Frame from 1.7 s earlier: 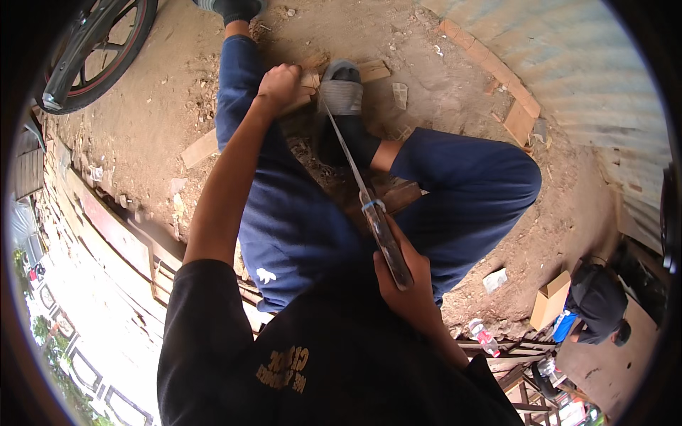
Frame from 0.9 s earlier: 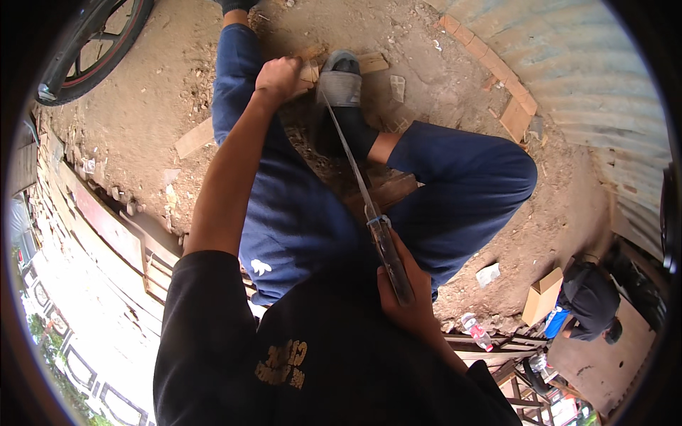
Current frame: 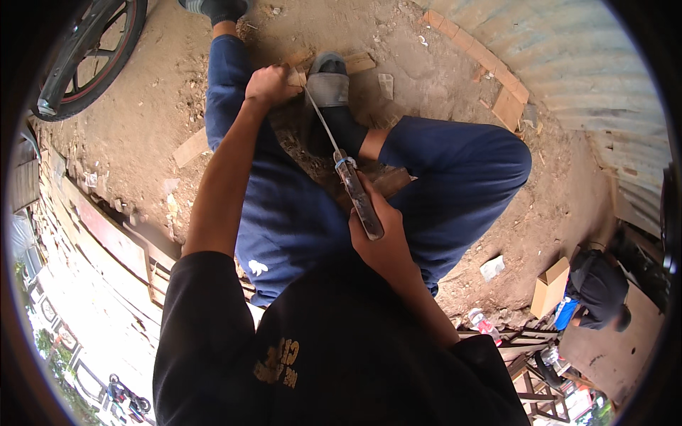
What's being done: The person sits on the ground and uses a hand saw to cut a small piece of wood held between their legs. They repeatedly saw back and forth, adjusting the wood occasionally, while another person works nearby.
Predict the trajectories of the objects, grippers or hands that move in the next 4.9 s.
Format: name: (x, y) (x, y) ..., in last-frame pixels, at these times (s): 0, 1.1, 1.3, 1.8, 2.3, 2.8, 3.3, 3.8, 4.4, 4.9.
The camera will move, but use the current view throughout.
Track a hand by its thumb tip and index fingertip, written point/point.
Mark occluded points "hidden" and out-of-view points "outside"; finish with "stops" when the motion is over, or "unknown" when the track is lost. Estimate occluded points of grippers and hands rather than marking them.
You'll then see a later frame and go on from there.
hand saw: (339, 154) (335, 144) (354, 191) (349, 171) (369, 205) (344, 161) (359, 198) (339, 158) (352, 186) (328, 128)
right hand: (359, 222)/(363, 177) (353, 214)/(359, 170) (368, 247)/(374, 204) (372, 235)/(375, 191) (388, 256)/(392, 211) (369, 237)/(371, 189) (376, 251)/(380, 205) (362, 224)/(366, 180) (366, 249)/(372, 201) (348, 196)/(352, 151)

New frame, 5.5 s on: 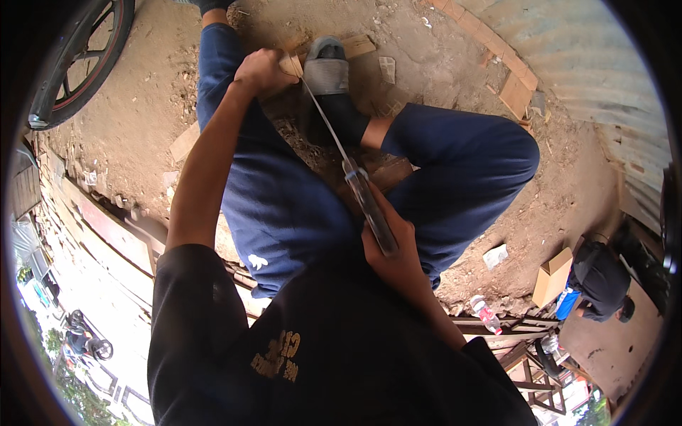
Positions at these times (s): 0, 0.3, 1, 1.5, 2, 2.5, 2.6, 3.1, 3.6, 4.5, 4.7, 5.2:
hand saw: (347, 162) (357, 179) (338, 147) (326, 130) (328, 135) (346, 175) (331, 142) (324, 138) (343, 164) (316, 113) (337, 155) (314, 104)
left hand: (296, 77)/(282, 58) (295, 77)/(276, 56) (300, 79)/(271, 53) (289, 90)/(267, 59) (289, 88)/(269, 56) (288, 87)/(270, 57) (289, 86)/(271, 55) (287, 86)/(269, 56) stops
right hand: (366, 226)/(370, 182) (376, 229)/(379, 187) (361, 210)/(362, 167) (348, 189)/(352, 146) (351, 196)/(352, 153) (364, 231)/(368, 185) (355, 208)/(358, 161) (346, 195)/(346, 153) (363, 224)/(366, 185) (336, 174)/(341, 133) (345, 210)/(363, 170) (321, 145)/(331, 123)

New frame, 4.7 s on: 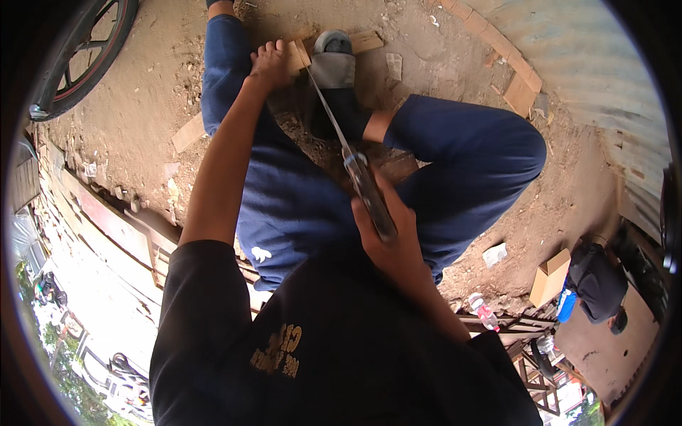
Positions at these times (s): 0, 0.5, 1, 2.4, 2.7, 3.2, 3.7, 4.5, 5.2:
hand saw: (346, 149) (324, 97) (340, 139) (318, 90) (308, 70) (326, 111) (334, 136) (332, 126) (342, 147)
right hand: (353, 204)/(372, 165) (330, 139)/(340, 117) (351, 186)/(359, 158) (327, 133)/(335, 115) (311, 110)/(319, 89) (331, 154)/(338, 136) (340, 184)/(348, 160) (344, 176)/(353, 146) (348, 196)/(357, 170)

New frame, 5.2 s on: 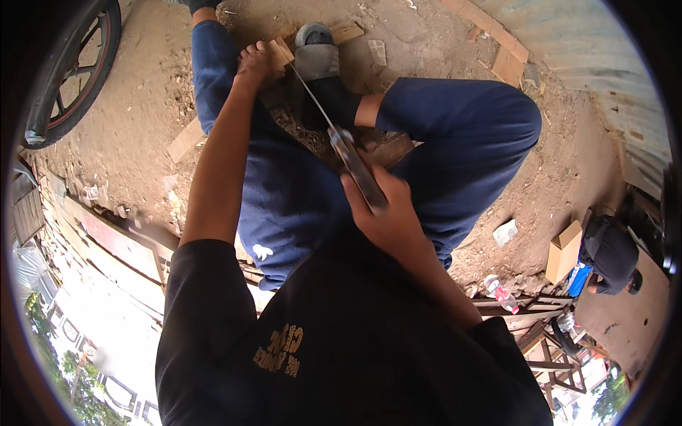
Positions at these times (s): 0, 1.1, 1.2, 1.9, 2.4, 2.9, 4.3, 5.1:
hand saw: (332, 129) (322, 121) (311, 86) (316, 84) (321, 103) (349, 147) (306, 78) (304, 75)
left hand: (281, 74)/(259, 47) (279, 72)/(256, 48) (286, 75)/(264, 48) (279, 64)/(261, 47) (264, 65)/(252, 51) (265, 70)/(248, 50) (280, 72)/(264, 47) (283, 68)/(268, 49)
right hand: (344, 177)/(350, 150) (333, 173)/(341, 142) (319, 128)/(328, 99) (319, 125)/(328, 107) (323, 154)/(337, 122) (348, 187)/(360, 156) (316, 117)/(320, 97) (324, 115)/(323, 91)

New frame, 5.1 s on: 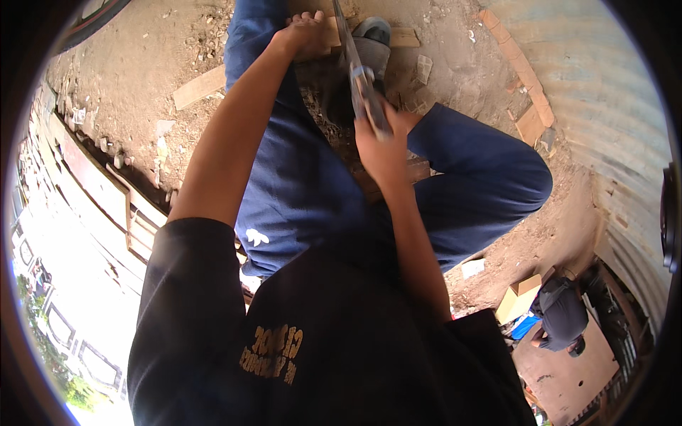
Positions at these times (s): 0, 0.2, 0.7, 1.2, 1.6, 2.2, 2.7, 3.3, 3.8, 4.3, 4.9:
hand saw: (356, 68) (360, 100) (352, 54) (350, 65) (352, 68) (349, 55) (345, 53) (357, 86) (355, 83) (380, 136) (395, 167)
right hand: (361, 118)/(367, 92) (364, 153)/(370, 121) (353, 101)/(360, 73) (347, 117)/(360, 82) (348, 122)/(363, 87) (344, 101)/(353, 80) (339, 95)/(352, 68) (353, 133)/(367, 104) (352, 132)/(367, 103) (379, 189)/(393, 156) (404, 232)/(415, 200)

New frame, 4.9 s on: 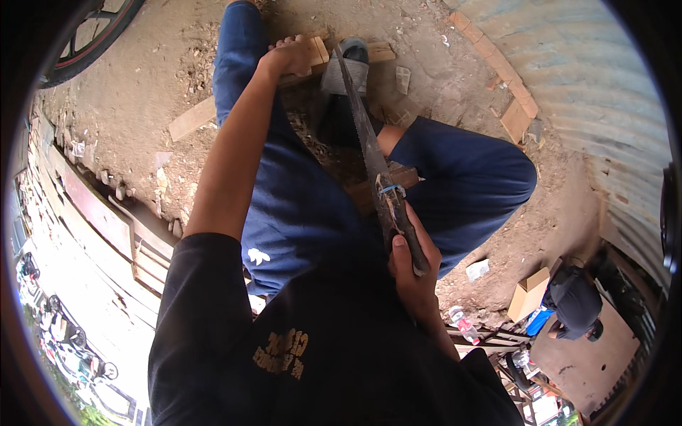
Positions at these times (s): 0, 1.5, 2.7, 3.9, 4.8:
hand saw: (380, 176) (365, 163) (353, 127) (357, 158) (346, 138)
right hand: (395, 237)/(404, 206) (372, 217)/(384, 188) (358, 175)/(369, 148) (362, 217)/(376, 180) (352, 198)/(367, 158)

